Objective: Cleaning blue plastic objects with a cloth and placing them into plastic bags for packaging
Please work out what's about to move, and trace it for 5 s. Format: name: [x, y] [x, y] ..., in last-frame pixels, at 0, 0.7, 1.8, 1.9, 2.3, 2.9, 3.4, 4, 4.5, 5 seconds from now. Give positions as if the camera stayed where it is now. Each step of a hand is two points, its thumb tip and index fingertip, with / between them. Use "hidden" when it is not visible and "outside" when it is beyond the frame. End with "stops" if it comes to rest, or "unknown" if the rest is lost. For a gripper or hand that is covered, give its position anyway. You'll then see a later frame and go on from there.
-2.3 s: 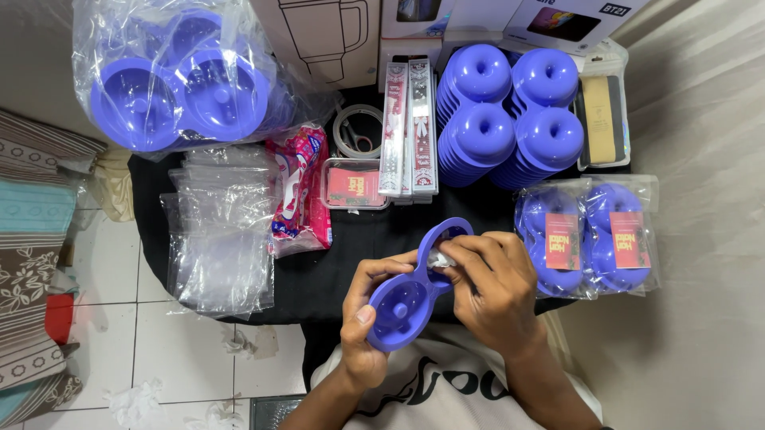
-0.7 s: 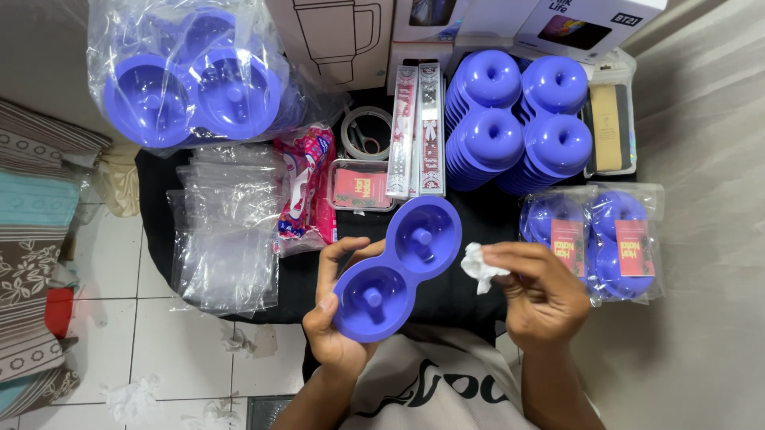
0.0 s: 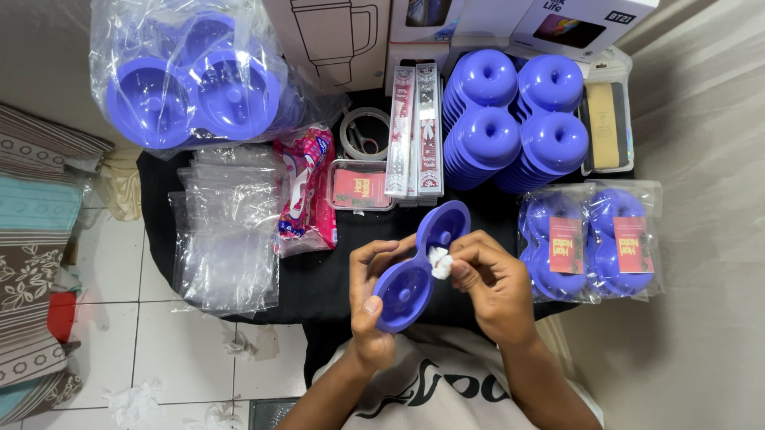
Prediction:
blue double-donut plastic mold: [421, 266] [435, 245] [423, 249] [424, 252] [430, 254] [421, 257] [416, 260] [426, 250] [425, 257] [425, 257]
crumpled white wipe: [440, 263] [451, 293] [455, 259] [457, 259] [465, 259] [467, 239] [422, 246] [385, 252] [450, 252] [453, 241]
left hand: [381, 299]/[392, 248] [450, 329]/[420, 242] [433, 280]/[394, 221] [432, 282]/[395, 223] [431, 286]/[398, 228] [418, 287]/[408, 241] [412, 298]/[392, 247] [396, 282]/[383, 224] [409, 292]/[391, 243] [410, 292]/[390, 243]
right hand: [453, 259]/[447, 272] [457, 302]/[452, 302] [450, 264]/[449, 255] [455, 260]/[451, 257] [455, 266]/[457, 260] [477, 242]/[468, 232] [435, 249]/[413, 252] [398, 265]/[379, 260] [465, 257]/[459, 254] [449, 248]/[461, 251]

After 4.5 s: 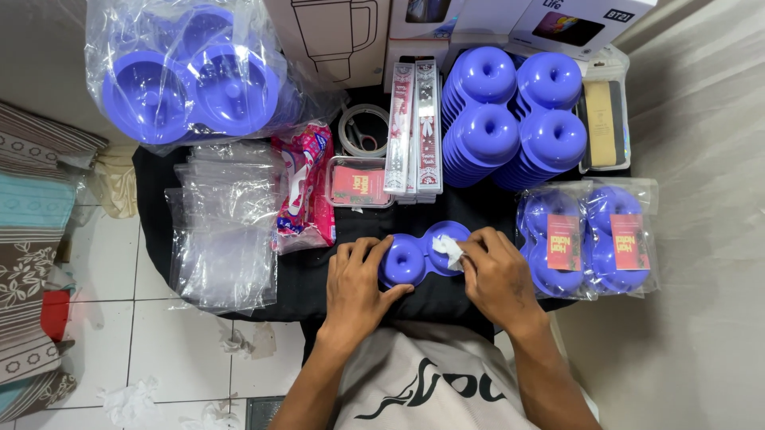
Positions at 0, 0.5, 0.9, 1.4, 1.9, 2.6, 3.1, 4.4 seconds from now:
blue double-donut plastic mold: [424, 254] [424, 255] [425, 249] [422, 279] [423, 264] [418, 256] [414, 257] [419, 253]
crumpled white wipe: [448, 250] [451, 239] [392, 264] [434, 267] [469, 205] stops
clear plastic bag: hidden hidden hidden hidden hidden hidden [217, 250] [424, 278]
left hand: [408, 290]/[390, 241] [408, 290]/[389, 241] [403, 288]/[388, 241] [418, 284]/[424, 264] [382, 276]/[398, 266] [397, 278]/[400, 235] [251, 222]/[197, 199] [427, 269]/[428, 244]
right hand: [463, 254]/[458, 251] [447, 246]/[459, 249] [400, 272]/[396, 266] [447, 265]/[430, 261] [483, 236]/[474, 218] [440, 256]/[447, 236] [428, 264]/[431, 244] [454, 265]/[501, 213]

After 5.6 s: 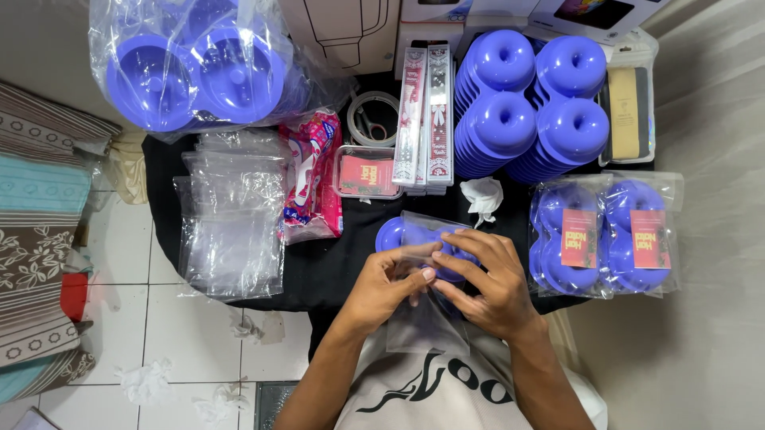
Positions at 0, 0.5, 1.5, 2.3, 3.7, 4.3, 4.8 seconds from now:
blue double-donut plastic mold: [426, 246] [426, 246] [429, 250] [455, 262] [467, 246] [454, 256] [455, 242]
clear plastic bag: [430, 281] [434, 285] [382, 273] [390, 263] [426, 279] [426, 279] [422, 274]
left hand: [435, 273]/[436, 246] [435, 284]/[436, 235] [374, 265]/[382, 255] [374, 250]/[378, 250] [421, 293]/[422, 261] [436, 293]/[433, 259] [431, 286]/[426, 253]
right hand: [432, 276]/[435, 255] [440, 264]/[437, 257] [459, 248]/[474, 233] [484, 270]/[503, 236] [508, 232]/[512, 198] [478, 241]/[480, 193] [486, 216]/[496, 182]

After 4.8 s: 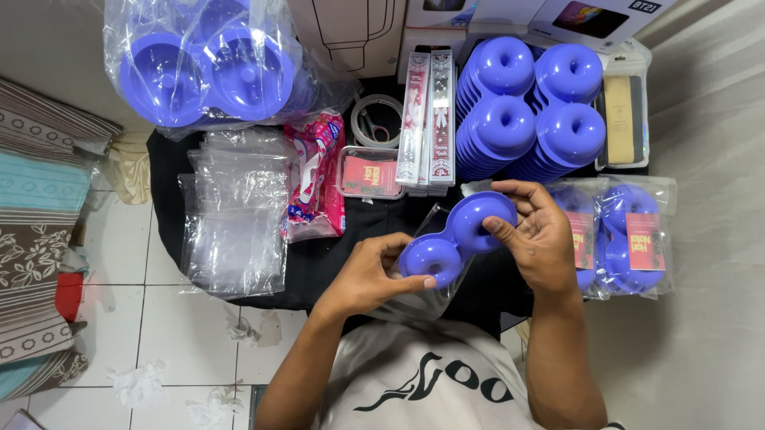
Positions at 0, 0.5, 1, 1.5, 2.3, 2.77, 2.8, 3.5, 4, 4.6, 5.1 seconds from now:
blue double-donut plastic mold: [457, 242] [442, 260] [454, 243] [438, 257] [432, 260] [438, 257] [438, 257] [442, 250] [416, 250] stops
clear plastic bag: [424, 272] [430, 285] [422, 277] [430, 267] [447, 248] [454, 245] [454, 245] [463, 236] [443, 249] [432, 247] [433, 247]
left hand: [433, 284]/[428, 252] [445, 271]/[442, 251] [436, 283]/[430, 259] [442, 269]/[437, 248] [434, 283]/[428, 258] [422, 292]/[421, 261] [422, 291]/[421, 261] [418, 285]/[413, 238] [359, 228]/[372, 226] [403, 259]/[393, 235] [404, 242]/[404, 225]
right hand: [487, 217]/[497, 184] [470, 239]/[467, 201] [487, 221]/[495, 185] [463, 252]/[469, 201] [464, 256]/[471, 209] [478, 246]/[486, 208] [479, 245]/[486, 207] [487, 241]/[495, 217] [482, 262]/[487, 264] [443, 272]/[445, 250] [428, 266]/[431, 228]

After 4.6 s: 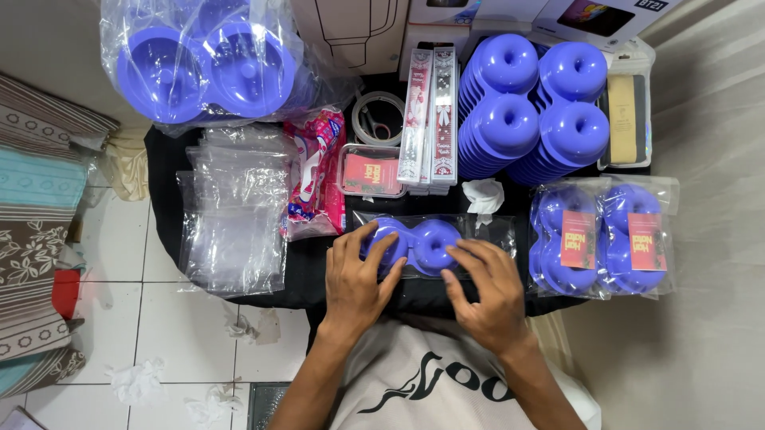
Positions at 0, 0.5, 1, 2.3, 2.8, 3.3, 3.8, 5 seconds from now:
red Hari Natal card: [371, 172] [371, 172] [391, 173] [382, 162] [400, 245] [510, 234] [502, 239] [442, 243]
left hand: [404, 257]/[394, 234] [405, 240]/[405, 224] [373, 185]/[375, 171] [370, 166]/[374, 160] [395, 228]/[395, 218] [448, 285]/[433, 213] [443, 273]/[426, 218] [427, 271]/[410, 219]
right hand: [444, 270]/[446, 248] [429, 265]/[432, 227] [429, 265]/[433, 227] [429, 265]/[433, 228] [440, 270]/[451, 228] [532, 248]/[539, 247] [523, 247]/[520, 254] [486, 246]/[472, 234]

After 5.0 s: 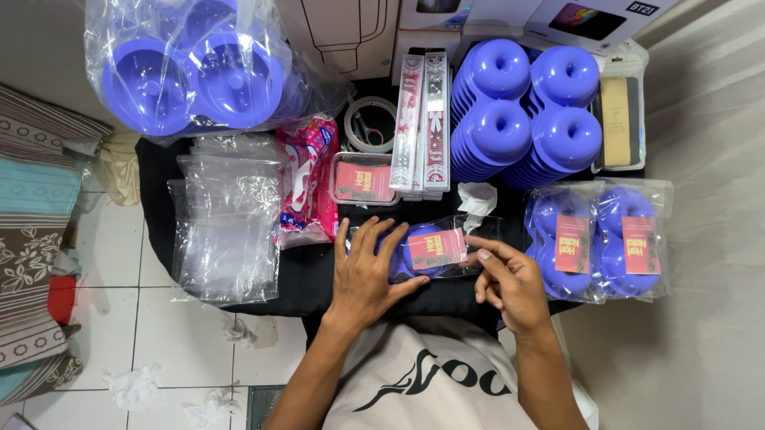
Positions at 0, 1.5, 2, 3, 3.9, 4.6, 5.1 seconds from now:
blue double-donut plastic mold: [400, 251] [403, 250] [404, 251] [419, 247] [438, 263] [434, 280] [430, 282]
clear plastic bag: [424, 248] [426, 249] [426, 251] [448, 229] [438, 252] [435, 267] [431, 278]
red Hari Natal card: [438, 248] [419, 252] [411, 254] [414, 257] [438, 275] [434, 288] [432, 287]
left hand: [423, 277]/[405, 226] [424, 275]/[405, 225] [425, 275]/[406, 224] [444, 266]/[403, 214] [431, 257]/[426, 244] [418, 225]/[418, 219] [404, 223]/[411, 214]
right hand: [482, 252]/[469, 239] [470, 252]/[450, 246] [456, 257]/[440, 246] [468, 258]/[482, 227] [456, 239]/[455, 223] [457, 222]/[458, 217] [455, 223]/[455, 215]

